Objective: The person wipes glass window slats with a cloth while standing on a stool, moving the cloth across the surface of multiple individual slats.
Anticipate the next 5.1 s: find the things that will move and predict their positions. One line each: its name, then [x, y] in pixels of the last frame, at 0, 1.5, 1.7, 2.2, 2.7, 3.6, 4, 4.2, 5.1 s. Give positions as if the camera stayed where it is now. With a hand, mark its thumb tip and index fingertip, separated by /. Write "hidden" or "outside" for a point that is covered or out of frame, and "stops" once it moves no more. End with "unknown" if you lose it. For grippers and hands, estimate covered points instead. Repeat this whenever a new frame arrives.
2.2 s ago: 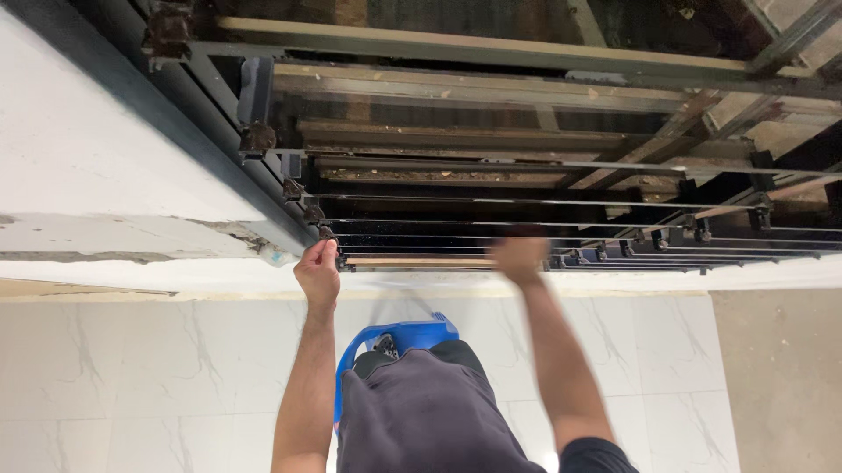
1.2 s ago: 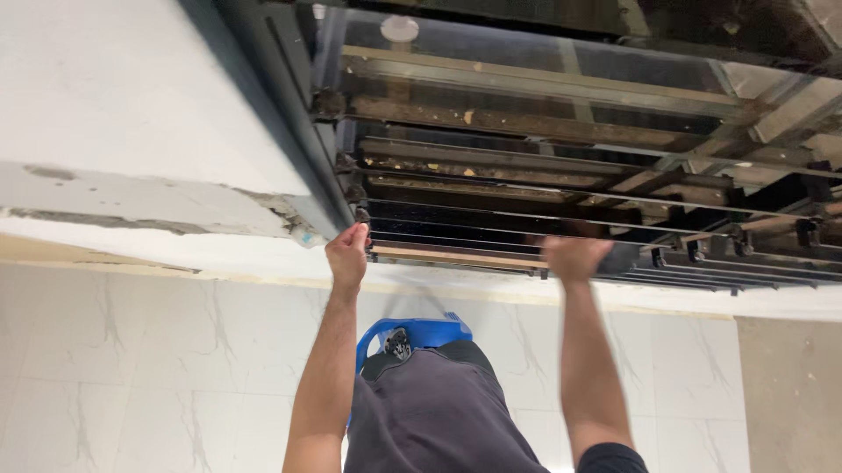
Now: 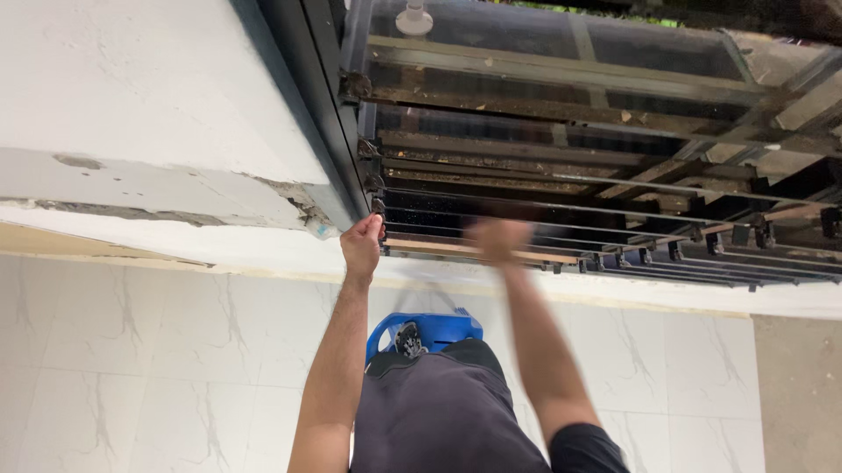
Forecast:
dark gray and blue cloth: [507, 230] [595, 242] [572, 239] [594, 235] [460, 221] [434, 220] [420, 220] [424, 212] [414, 218]
right hand: [457, 230]/[446, 205] [563, 230]/[565, 220] [531, 220]/[538, 222] [560, 227]/[560, 214] [421, 215]/[426, 203] [417, 232]/[397, 204] [402, 232]/[379, 203] [393, 210]/[398, 201] [395, 230]/[383, 219]

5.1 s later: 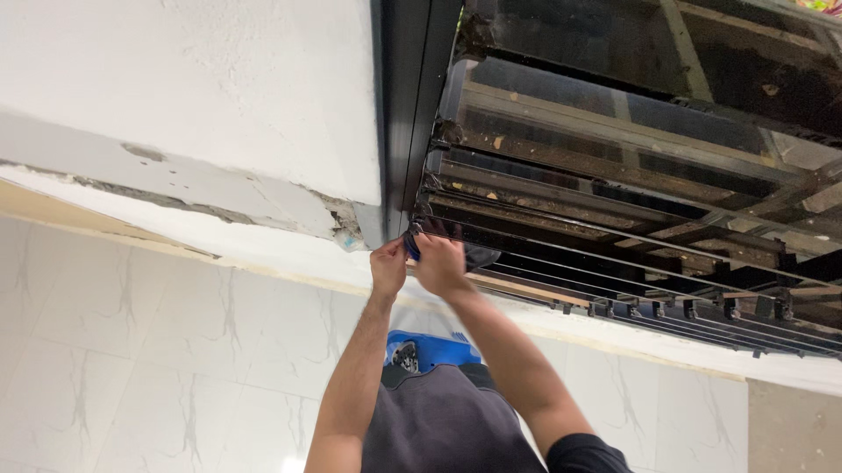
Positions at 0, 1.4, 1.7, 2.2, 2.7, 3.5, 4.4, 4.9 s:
dark gray and blue cloth: [450, 247] [485, 257] [595, 286] [463, 250] [462, 249] [490, 265] [474, 257] [536, 266]
right hand: [430, 256]/[420, 244] [458, 258]/[442, 237] [571, 274]/[559, 262] [452, 270]/[432, 235] [441, 270]/[422, 240] [472, 267]/[463, 242] [460, 268]/[443, 243] [512, 266]/[496, 250]

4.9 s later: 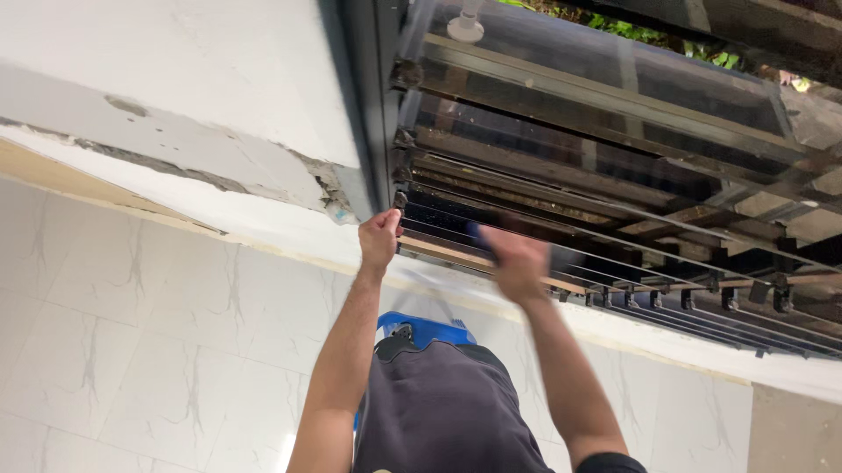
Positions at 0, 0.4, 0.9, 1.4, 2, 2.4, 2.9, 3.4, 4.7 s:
dark gray and blue cloth: [524, 250] [459, 238] [445, 227] [581, 272] [569, 273] [456, 233] [607, 297] [452, 237] [606, 271]
left hand: [396, 211]/[400, 211] [397, 209]/[400, 209] [396, 212]/[401, 215] [400, 219]/[402, 217] [404, 219]/[405, 217] [404, 212]/[404, 219] [406, 222]/[408, 227] [402, 220]/[403, 221] [418, 202]/[417, 196]
right hand: [499, 249]/[484, 230] [432, 256]/[417, 220] [418, 230]/[409, 206] [550, 266]/[546, 258] [545, 263]/[532, 251] [433, 243]/[416, 213] [581, 280]/[584, 292] [437, 241]/[421, 211] [547, 251]/[551, 242]

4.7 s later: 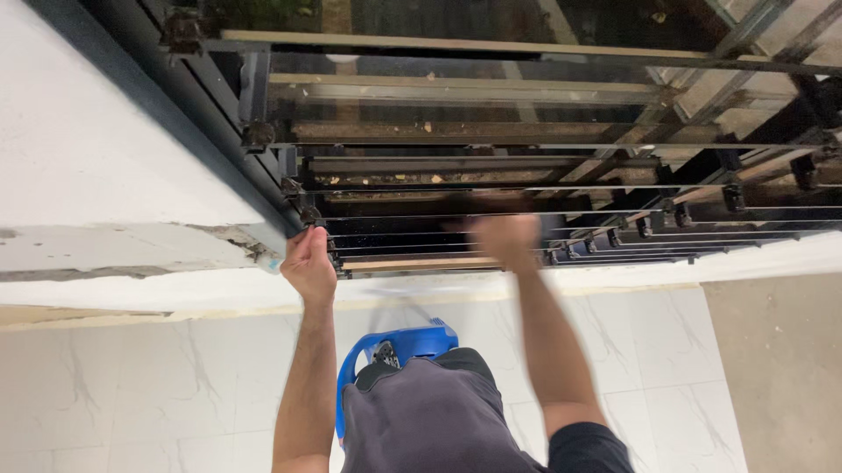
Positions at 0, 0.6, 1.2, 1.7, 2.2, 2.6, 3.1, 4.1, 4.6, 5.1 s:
dark gray and blue cloth: [513, 229] [374, 234] [369, 228] [376, 223] [462, 223] [370, 228] [371, 225] [621, 224] [612, 220] [486, 226]
left hand: [319, 231]/[317, 225] [311, 236]/[317, 233] [312, 231]/[316, 227] [314, 230]/[318, 226] [315, 229]/[319, 225] [311, 228]/[318, 225] [313, 229]/[320, 228] [317, 237]/[321, 234] [320, 234]/[325, 231] [311, 248]/[305, 241]
right hand: [458, 230]/[459, 220] [350, 239]/[341, 224] [339, 244]/[333, 225] [336, 218]/[340, 213] [403, 223]/[397, 203] [350, 246]/[328, 215] [354, 241]/[341, 225] [593, 223]/[591, 224] [579, 214]/[582, 224] [452, 241]/[462, 213]

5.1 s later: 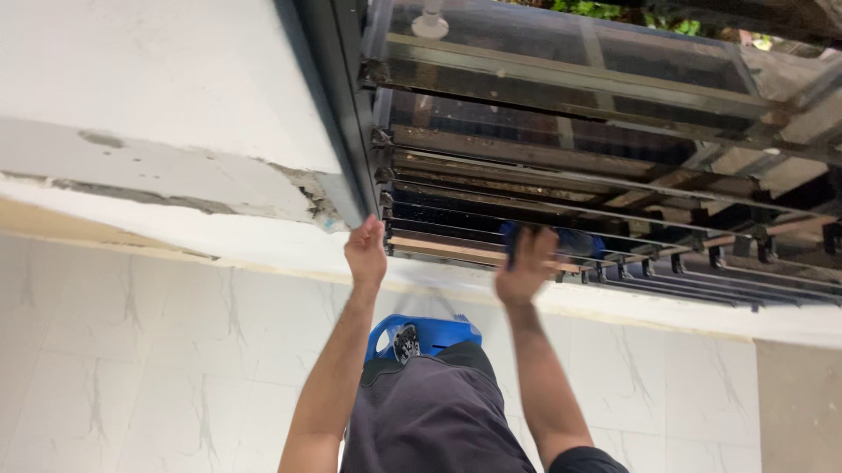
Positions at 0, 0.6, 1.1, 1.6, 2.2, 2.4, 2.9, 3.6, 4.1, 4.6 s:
dark gray and blue cloth: [550, 243] [627, 262] [431, 225] [585, 257] [433, 228] [439, 223] [648, 277] [659, 287] [440, 233] [633, 266]
left hand: [378, 225]/[374, 218] [384, 218]/[384, 219] [387, 219]/[388, 215] [386, 222]/[388, 222] [386, 219]/[387, 216] [388, 221]/[388, 218] [392, 225]/[392, 224] [389, 227]/[391, 225] [384, 219]/[387, 217] [387, 221]/[389, 218]
right hand: [511, 250]/[529, 225] [597, 237]/[594, 245] [392, 230]/[393, 211] [556, 231]/[561, 222] [398, 229]/[397, 213] [397, 215]/[398, 205] [607, 258]/[607, 274] [619, 271]/[624, 267] [412, 240]/[395, 210] [594, 249]/[589, 216]

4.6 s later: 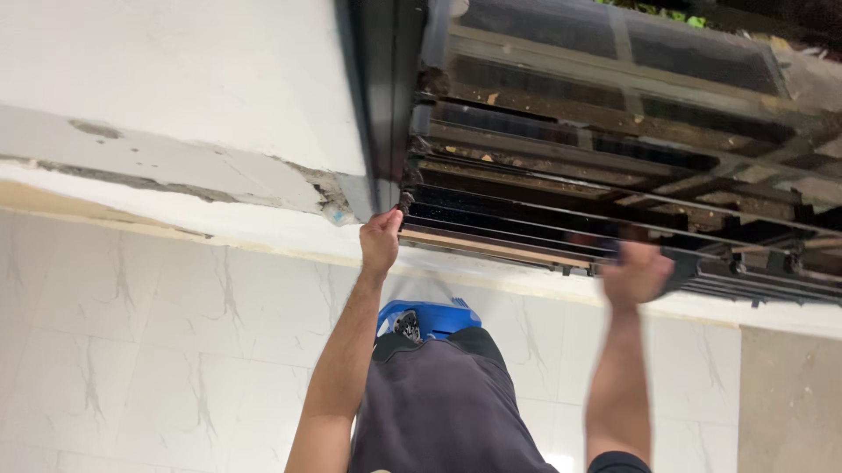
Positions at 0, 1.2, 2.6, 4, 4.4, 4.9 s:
dark gray and blue cloth: [650, 265] [449, 219] [442, 214] [554, 243] [446, 221] [453, 220]
right hand: [609, 247]/[607, 214] [417, 223]/[407, 208] [414, 224]/[405, 197] [489, 231]/[482, 203] [429, 225]/[417, 203] [429, 226]/[417, 203]

